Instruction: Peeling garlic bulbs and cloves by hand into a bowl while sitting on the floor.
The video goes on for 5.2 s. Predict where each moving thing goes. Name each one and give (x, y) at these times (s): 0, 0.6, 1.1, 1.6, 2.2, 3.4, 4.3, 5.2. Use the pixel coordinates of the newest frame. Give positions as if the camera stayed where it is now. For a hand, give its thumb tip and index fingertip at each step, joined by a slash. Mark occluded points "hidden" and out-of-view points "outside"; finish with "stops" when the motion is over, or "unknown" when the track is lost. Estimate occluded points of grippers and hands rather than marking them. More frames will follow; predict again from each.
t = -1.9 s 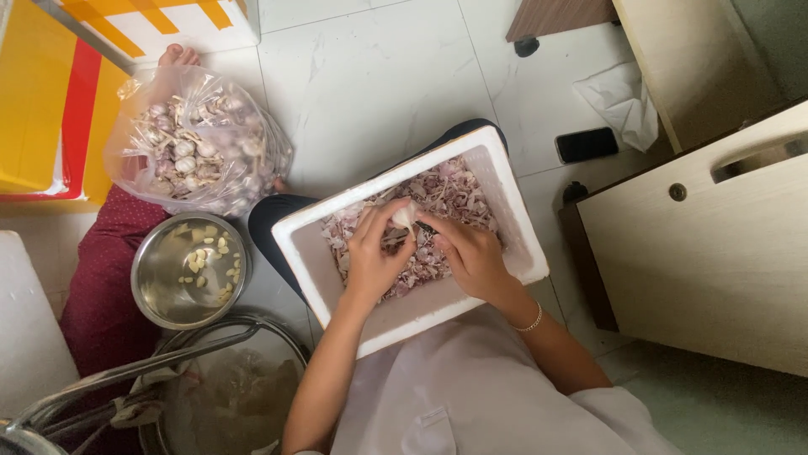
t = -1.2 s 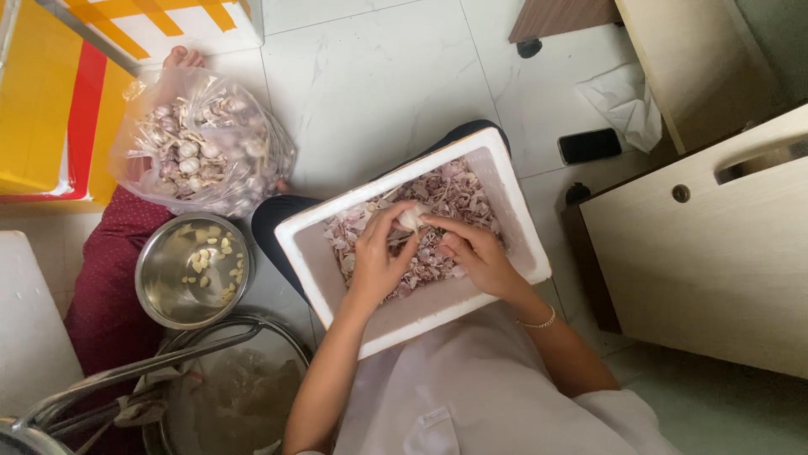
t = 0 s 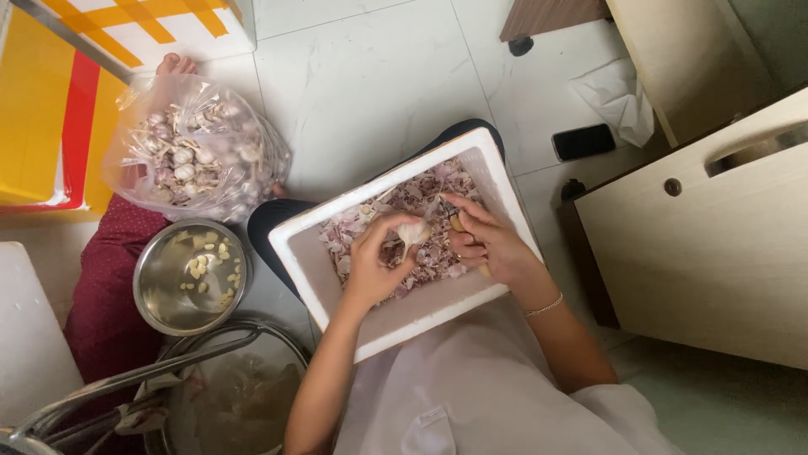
garlic bulb: (413, 231) (411, 228) (390, 218) (402, 220) (411, 225) (397, 221) stops
small knife with yellowish handle: (458, 225) (458, 224) (465, 215) hidden hidden (460, 233) (472, 232) (430, 235)
left hand: (416, 244)/(418, 218) (413, 243)/(411, 214) (389, 227)/(385, 199) (400, 232)/(399, 204) (410, 239)/(408, 208) (395, 230)/(396, 203) (393, 226)/(394, 201) (403, 234)/(396, 202)
right hand: (463, 212)/(446, 198) (462, 214)/(444, 199) (470, 203)/(454, 187) (442, 232)/(424, 207) (449, 226)/(426, 215) (455, 213)/(454, 207) (449, 224)/(451, 224) (427, 244)/(423, 218)

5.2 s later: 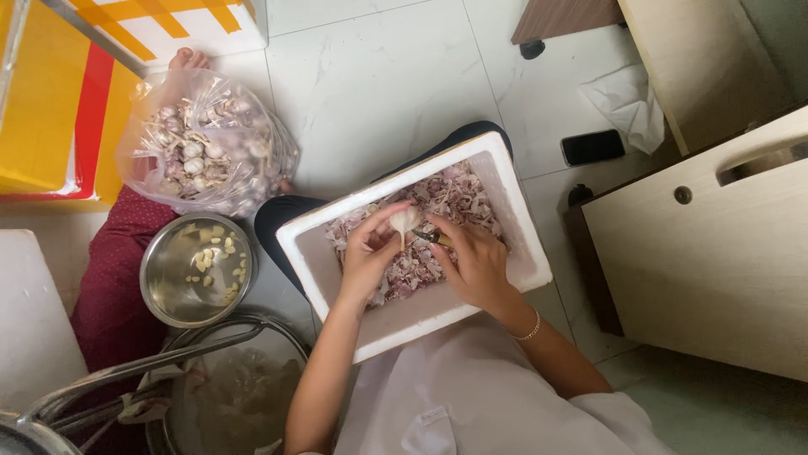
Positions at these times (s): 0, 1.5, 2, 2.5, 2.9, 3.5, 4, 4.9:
right hand: (434, 247)/(431, 220) (437, 244)/(424, 221) (435, 245)/(420, 222) (439, 242)/(419, 225) (445, 240)/(422, 225) (451, 232)/(430, 214) (455, 227)/(435, 207) (449, 237)/(432, 213)

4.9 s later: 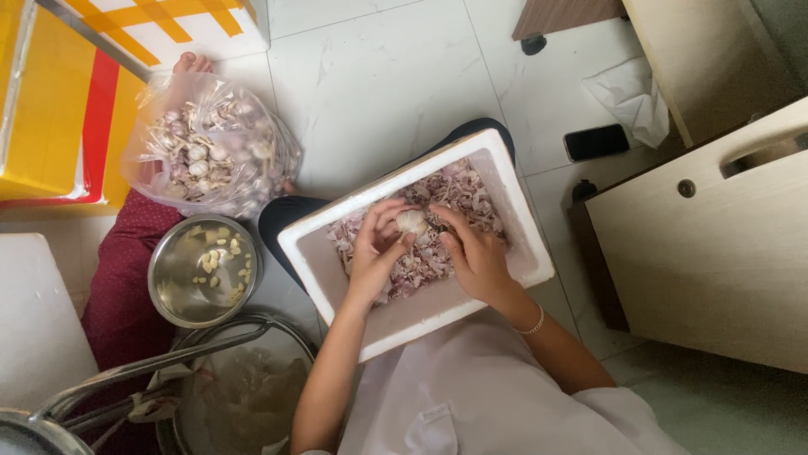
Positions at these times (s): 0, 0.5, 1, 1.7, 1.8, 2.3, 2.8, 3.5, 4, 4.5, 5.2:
left hand: (416, 234)/(402, 200) (417, 240)/(413, 207) (421, 245)/(420, 214) (411, 235)/(408, 214) (407, 233)/(405, 212) (393, 226)/(395, 204) (396, 229)/(401, 204) (409, 240)/(416, 211) (407, 236)/(413, 207) (407, 236)/(403, 207) (412, 241)/(411, 210)
right hand: (449, 233)/(432, 210) (449, 231)/(431, 210) (451, 229)/(430, 213) (445, 235)/(430, 224) (440, 239)/(426, 230) (444, 246)/(425, 229) (444, 234)/(431, 212) (447, 235)/(425, 220) (454, 228)/(432, 208) (444, 228)/(442, 216) (444, 236)/(429, 215)

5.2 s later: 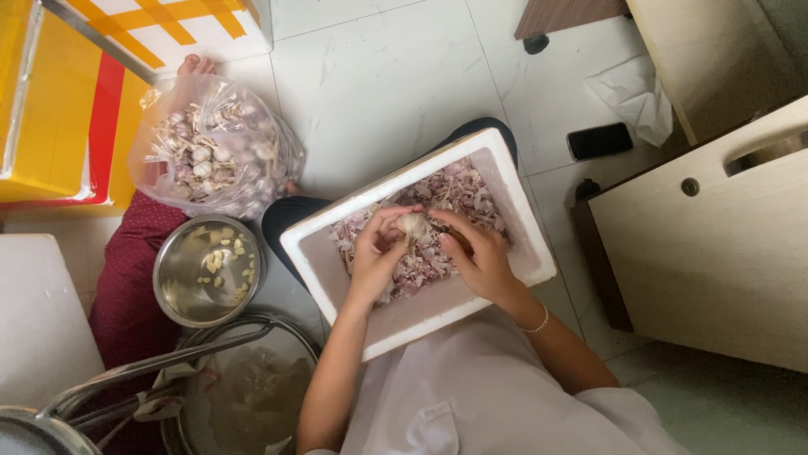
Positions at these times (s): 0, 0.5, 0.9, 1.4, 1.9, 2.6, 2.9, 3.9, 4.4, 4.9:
garlic bulb: (413, 225) (412, 225) (418, 228) (415, 228) (417, 223) (420, 225) (423, 232) (428, 240) (411, 222) (418, 229)
left hand: (413, 239)/(412, 208) (409, 242)/(413, 209) (414, 247)/(418, 212) (412, 244)/(421, 214) (413, 239)/(418, 209) (411, 239)/(419, 211) (416, 245)/(424, 220) (411, 253)/(427, 229) (402, 238)/(404, 204) (414, 241)/(415, 208)
right hand: (444, 234)/(429, 214) (441, 236)/(429, 215) (446, 229)/(428, 213) (460, 227)/(443, 209) (445, 234)/(447, 221) (453, 234)/(437, 211) (454, 234)/(434, 214) (457, 230)/(440, 222) (458, 226)/(442, 201) (452, 232)/(428, 214)

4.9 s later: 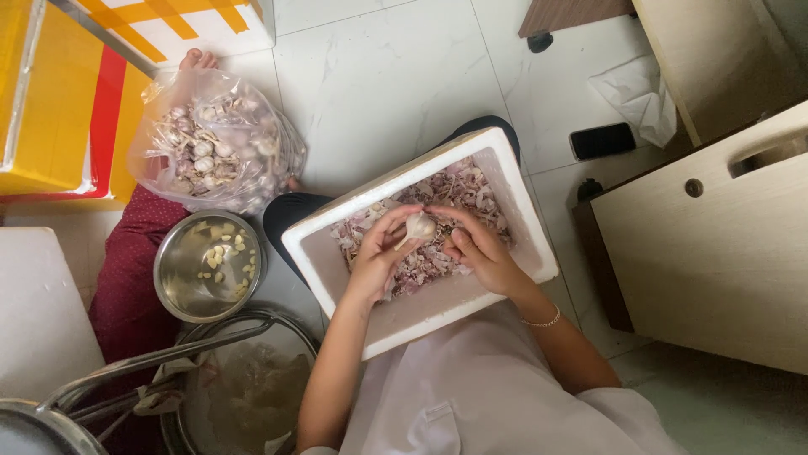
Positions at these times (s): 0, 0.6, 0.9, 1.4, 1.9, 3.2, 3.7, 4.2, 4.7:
garlic bulb: (420, 226) (423, 227) (411, 217) (413, 220) (414, 221) (413, 223) (410, 226) (401, 223) (402, 222)
small knife with yellowish handle: hidden hidden (463, 228) (481, 220) (466, 231) hidden hidden hidden (445, 230)
right hand: (455, 230)/(431, 211) (460, 222)/(441, 210) (466, 213)/(451, 205) (460, 225)/(463, 223) (450, 232)/(458, 221) (442, 236)/(424, 219) (445, 234)/(425, 216) (449, 225)/(444, 208) (444, 236)/(444, 220)

